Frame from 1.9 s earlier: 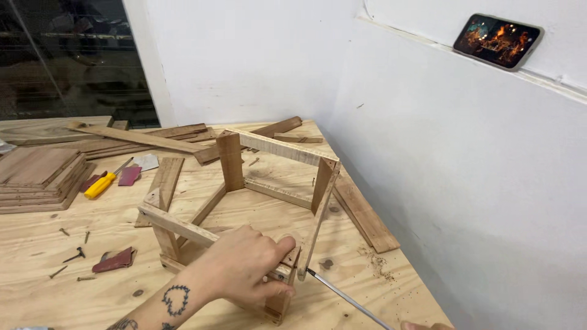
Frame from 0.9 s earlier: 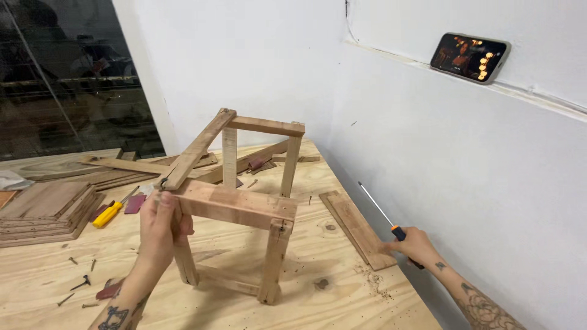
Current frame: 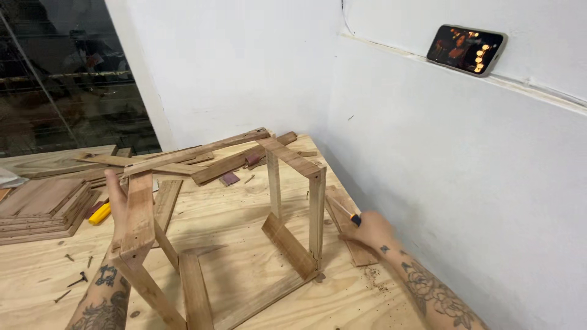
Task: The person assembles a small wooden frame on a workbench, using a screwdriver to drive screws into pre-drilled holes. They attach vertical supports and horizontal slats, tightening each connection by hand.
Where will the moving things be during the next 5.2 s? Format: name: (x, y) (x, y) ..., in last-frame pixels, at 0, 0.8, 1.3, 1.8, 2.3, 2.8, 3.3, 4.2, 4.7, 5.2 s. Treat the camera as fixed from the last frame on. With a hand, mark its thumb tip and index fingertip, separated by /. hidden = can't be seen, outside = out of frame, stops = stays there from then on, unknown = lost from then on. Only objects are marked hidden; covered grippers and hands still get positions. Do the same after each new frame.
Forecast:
hexagonal wooden frame: (225, 234) (218, 241) (218, 241) (222, 237) (232, 238) stops
long screwdriver with black and orange handle: (349, 214) (379, 146) (210, 196) (311, 126) (326, 138) (333, 141) (338, 143) (349, 165) stops
wide wooden slat with pre-drilled holes: (350, 227) (360, 149) (199, 200) (213, 197) (226, 201) stops
left hand: (108, 170)/(145, 178) (86, 223)/(118, 193) (97, 234)/(138, 205) (124, 238)/(148, 222) (134, 230)/(159, 217) (98, 230)/(149, 201) (119, 252)/(149, 213) (130, 234)/(156, 213) (139, 250)/(157, 207) (158, 245)/(147, 222)
right hand: (338, 234)/(364, 232) (377, 181)/(404, 163) (247, 203)/(254, 165) (310, 146)/(310, 150) (313, 174)/(296, 167) (305, 197)/(303, 170) (303, 204)/(305, 161) (316, 192)/(310, 170) (307, 197)/(307, 163) (307, 201)/(308, 167)

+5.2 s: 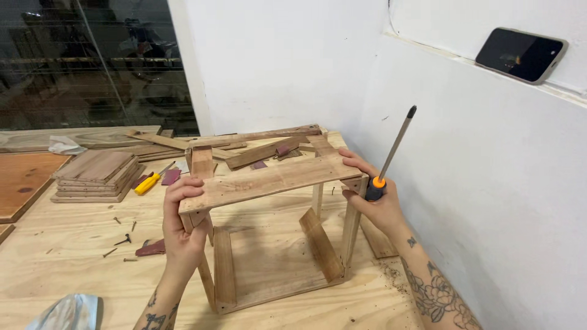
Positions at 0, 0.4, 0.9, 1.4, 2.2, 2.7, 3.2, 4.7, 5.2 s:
long screwdriver with black and orange handle: (386, 165) (387, 166) (385, 167) (385, 168) (384, 166) (387, 165) (387, 165) (363, 125) (415, 140)
wide wooden slat with pre-drilled holes: (272, 182) (273, 181) (273, 180) (276, 177) (276, 177) (280, 178) (279, 179) (319, 178) (331, 174)
left hand: (203, 215)/(197, 193) (202, 224)/(198, 193) (184, 207)/(201, 175) (185, 201)/(207, 185) (180, 202)/(205, 183) (192, 197)/(209, 188) (177, 200)/(208, 185) (313, 286)/(270, 229) (205, 271)/(204, 252)
right hand: (340, 192)/(344, 160) (343, 193)/(346, 162) (343, 193)/(347, 159) (355, 183)/(345, 160) (343, 185)/(347, 160) (343, 192)/(349, 160) (347, 192)/(348, 161) (350, 157)/(337, 129) (381, 158)/(370, 147)

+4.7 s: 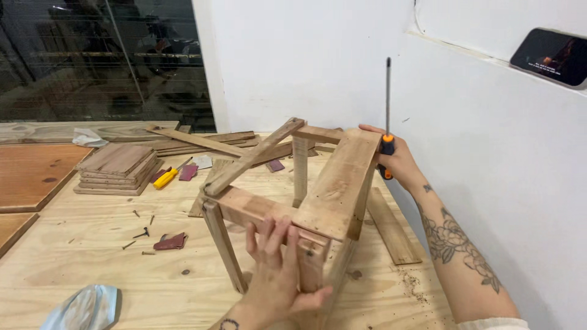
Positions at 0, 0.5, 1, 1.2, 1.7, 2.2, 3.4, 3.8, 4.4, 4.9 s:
long screwdriver with black and orange handle: (388, 126) (447, 143) (407, 177) (402, 176) (386, 179) (387, 177) (397, 161) (392, 173) (401, 173) (402, 175)
wide wooden slat with pre-drilled holes: (343, 179) (355, 175) (355, 178) (353, 179) (344, 182) (348, 180) (352, 169) (348, 179) stops
small metal screw: (149, 253) (149, 253) (149, 253) (144, 253) (151, 229) (368, 247) (330, 203) (345, 200) (373, 208) (379, 208)
left hand: (335, 289)/(295, 229) (227, 269)/(227, 249) (131, 250)/(144, 241) (146, 255)/(144, 254) (143, 235)/(145, 233) (357, 245)/(368, 238) (327, 204)/(343, 207) (351, 203)/(346, 205) (362, 213)/(360, 214) (371, 212)/(365, 214)
right hand: (373, 159)/(361, 129) (410, 161)/(398, 149) (379, 203)/(361, 185) (376, 203)/(356, 189) (365, 206)/(346, 198) (366, 205)/(347, 197) (369, 192)/(351, 189) (365, 202)/(346, 200) (370, 201)/(351, 198) (368, 203)/(352, 201)

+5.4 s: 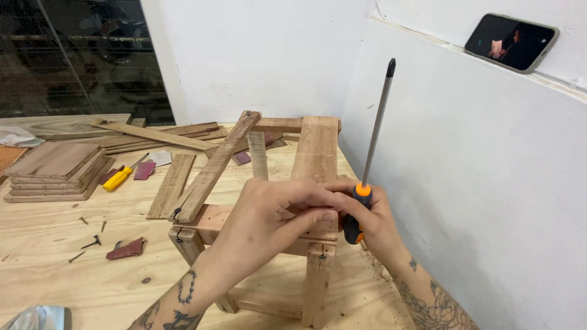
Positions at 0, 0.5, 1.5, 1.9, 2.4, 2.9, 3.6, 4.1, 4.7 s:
long screwdriver with black and orange handle: (368, 167) (367, 167) (366, 168) (370, 169) (372, 172) (368, 168) (367, 169) (397, 163) (513, 75)
wide wooden slat with pre-drilled holes: (315, 173) (315, 173) (315, 174) (314, 174) (317, 174) (315, 174) (317, 174) (317, 173) (303, 179)
left hand: (329, 210)/(343, 206) (330, 213)/(338, 212) (332, 212)/(336, 214) (331, 213)/(336, 214) (330, 215)/(336, 214) (330, 214)/(336, 213) (332, 216)/(336, 217) (332, 219)/(339, 220) (337, 223)/(340, 220)
right hand: (335, 195)/(317, 196) (335, 196)/(317, 192) (336, 195)/(317, 192) (335, 195)/(316, 193) (336, 196)/(317, 193) (337, 194)/(318, 193) (336, 196)/(318, 193) (374, 192)/(359, 172) outside

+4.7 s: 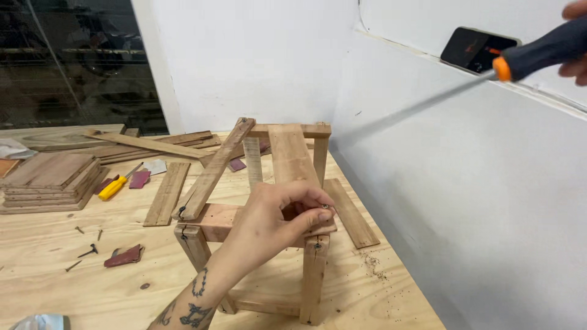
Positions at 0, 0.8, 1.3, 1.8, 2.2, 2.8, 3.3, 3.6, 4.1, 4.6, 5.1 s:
hexagonal wooden frame: (260, 215) (260, 215) (260, 215) (260, 215) (257, 215) (262, 192) (247, 210) (245, 201) (247, 194) stops
long screwdriver with black and orange handle: (477, 81) (372, 167) (361, 144) (374, 205) (343, 264) (355, 197) (338, 192) (342, 195) (345, 206) (382, 235) (379, 265)
wide wooden slat with pre-drilled holes: (296, 174) (288, 170) (305, 173) (295, 170) (295, 170) (257, 142) (225, 200) (234, 227) (247, 303) (242, 301) (240, 303)
small metal screw: (326, 208) hidden hidden hidden (316, 212) (303, 153) (307, 204) (309, 233) hidden hidden hidden
left hand: (328, 213)/(331, 210) (325, 210)/(329, 205) (316, 233)/(323, 213) (293, 219)/(317, 205) (293, 254)/(314, 191) (290, 202)/(318, 152) (307, 232)/(309, 184) (317, 250)/(312, 210) (310, 322)/(319, 298) (309, 299)/(311, 289) (295, 318)/(298, 317)
right hand: (534, 62)/(538, 33) (351, 178)/(336, 170) (342, 154)/(335, 123) (351, 207)/(317, 182) (307, 282)/(315, 219) (326, 206)/(326, 194) (317, 200)/(304, 187) (321, 197)/(310, 192) (325, 204)/(311, 196) (356, 226)/(363, 213) (345, 259)/(352, 260)

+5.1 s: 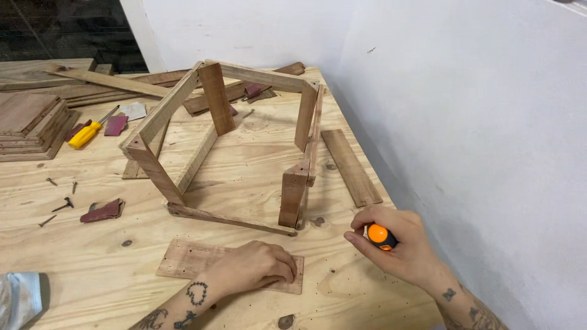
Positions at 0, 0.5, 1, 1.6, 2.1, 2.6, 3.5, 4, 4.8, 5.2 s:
long screwdriver with black and orange handle: (387, 242) (409, 252) (410, 253) (412, 253) (378, 237) (344, 223) (327, 216) (326, 218) (325, 222) (324, 216)
left hand: (287, 282)/(291, 281) (292, 273)/(294, 263) (283, 260)/(285, 254) (298, 254)/(295, 251) (299, 255)/(300, 250) (296, 253)/(300, 246) (299, 256)/(303, 243) (299, 256)/(302, 242) (298, 256)/(302, 246) (299, 256)/(299, 255)
right hand: (347, 233)/(355, 234) (369, 243)/(376, 243) (373, 246)/(381, 247) (376, 246)/(385, 247) (356, 229)/(362, 233) (328, 201)/(336, 206) (315, 193)/(320, 199) (315, 194)/(321, 201) (317, 202)/(323, 206) (320, 189)/(326, 198)

